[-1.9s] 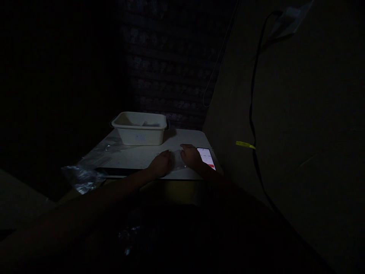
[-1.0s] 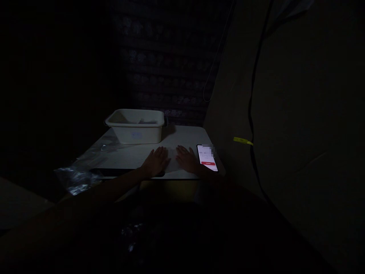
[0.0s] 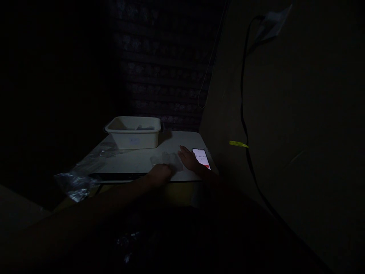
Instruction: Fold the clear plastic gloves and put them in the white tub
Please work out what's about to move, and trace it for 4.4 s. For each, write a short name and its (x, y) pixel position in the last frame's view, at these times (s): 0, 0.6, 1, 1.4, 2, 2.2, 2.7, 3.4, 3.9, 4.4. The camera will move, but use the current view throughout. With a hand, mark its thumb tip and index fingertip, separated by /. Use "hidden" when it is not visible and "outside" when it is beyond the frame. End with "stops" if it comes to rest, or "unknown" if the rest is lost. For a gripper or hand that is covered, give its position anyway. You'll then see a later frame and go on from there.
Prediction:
clear plastic glove: (167, 161) (164, 156) (164, 161) (165, 159) (167, 165) (169, 166) (162, 169) (165, 170) (168, 168) (167, 165)
left hand: (169, 177)/(168, 178) (156, 147)/(158, 150) (160, 157)/(161, 156) (157, 157)/(160, 156) (152, 161)/(154, 163) (158, 163)/(161, 157) (161, 177)/(163, 165) (162, 180)/(163, 165) (162, 177)/(162, 165) (161, 163)/(163, 160)
right hand: (179, 153)/(179, 147) (178, 148)/(171, 153) (175, 156)/(171, 156) (177, 156)/(173, 156) (180, 160)/(176, 158) (181, 158)/(176, 157) (156, 169)/(157, 161) (166, 173)/(172, 162) (175, 163)/(175, 163) (171, 159)/(170, 159)

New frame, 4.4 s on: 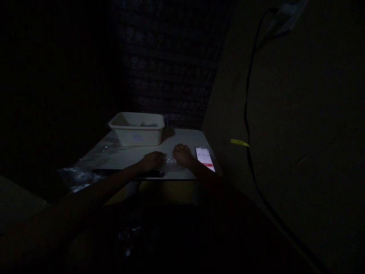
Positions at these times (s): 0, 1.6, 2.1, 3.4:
clear plastic glove: (171, 162) (167, 154) (169, 162) (163, 167)
right hand: (174, 156)/(173, 156) (171, 152)/(167, 149) (176, 156)/(172, 151) (163, 166)/(163, 160)

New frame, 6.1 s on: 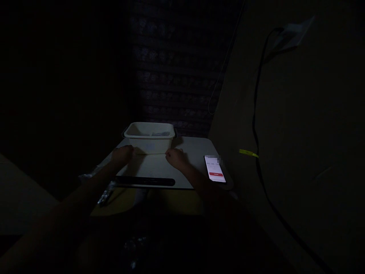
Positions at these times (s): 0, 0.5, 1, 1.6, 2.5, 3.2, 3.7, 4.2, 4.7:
clear plastic glove: (145, 155) (159, 150) (162, 150) (181, 164) (180, 166) (193, 162) (185, 160) (184, 160) (179, 161)
left hand: (130, 151)/(131, 152) (152, 138)/(152, 140) unknown
right hand: (167, 155)/(165, 155) (164, 157)/(163, 145) (177, 157)/(177, 156) (192, 171)/(195, 173) (185, 165)/(186, 168) (201, 146)/(199, 147) (192, 152)/(194, 138) (194, 147)/(193, 146) (196, 145)/(194, 147)

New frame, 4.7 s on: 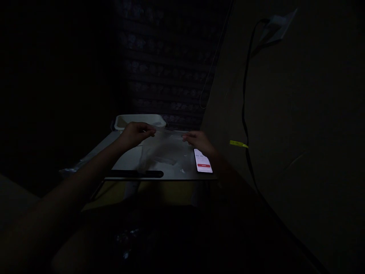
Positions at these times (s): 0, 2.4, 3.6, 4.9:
clear plastic glove: (167, 152) (158, 156) (163, 156) (159, 157)
right hand: (184, 137)/(182, 139) (159, 170)/(156, 165) (184, 153)/(185, 152) (173, 154)/(172, 150)

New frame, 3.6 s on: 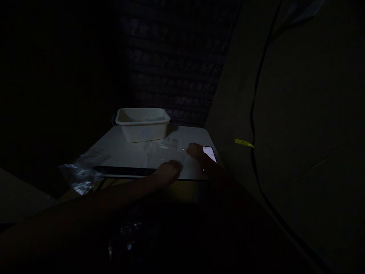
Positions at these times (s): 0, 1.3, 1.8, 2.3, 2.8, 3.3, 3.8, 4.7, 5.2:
clear plastic glove: (167, 153) (162, 154) (162, 155) (160, 152) (160, 154) (160, 153) (160, 153) (160, 154) (157, 153)
left hand: (180, 173)/(181, 170) (170, 171)/(168, 178) (172, 173)/(168, 179) (175, 181)/(177, 167) (177, 190)/(178, 169) (181, 191)/(181, 171) (178, 183)/(176, 167) (174, 182)/(178, 167) (145, 147)/(139, 148)
right hand: (188, 150)/(189, 149) (176, 151)/(175, 147) (175, 151)/(174, 147) (172, 153)/(171, 148) (172, 156)/(177, 143) (173, 147)/(181, 137) unknown

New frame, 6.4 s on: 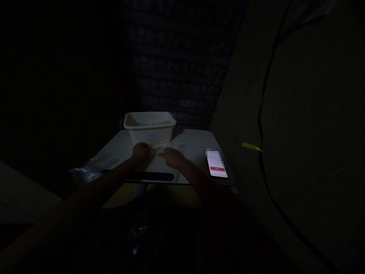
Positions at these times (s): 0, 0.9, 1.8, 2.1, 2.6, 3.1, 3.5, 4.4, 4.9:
clear plastic glove: (161, 155) (161, 158) (164, 159) (167, 160) (166, 160) (172, 159) (175, 159) (171, 160) (171, 160)
left hand: (150, 148)/(151, 149) (152, 150)/(153, 150) (160, 165)/(153, 144) (161, 167)/(160, 150) (162, 163)/(162, 155) (162, 164)/(164, 156) (169, 163)/(170, 157) (183, 194)/(186, 185) (183, 194)/(186, 182)
right hand: (165, 158)/(157, 157) (165, 159)/(157, 159) (171, 158)/(163, 155) (174, 154)/(171, 155) (162, 160)/(165, 153) (186, 153)/(184, 154) (186, 155)/(184, 157) (181, 157)/(180, 159) (179, 155)/(179, 159)

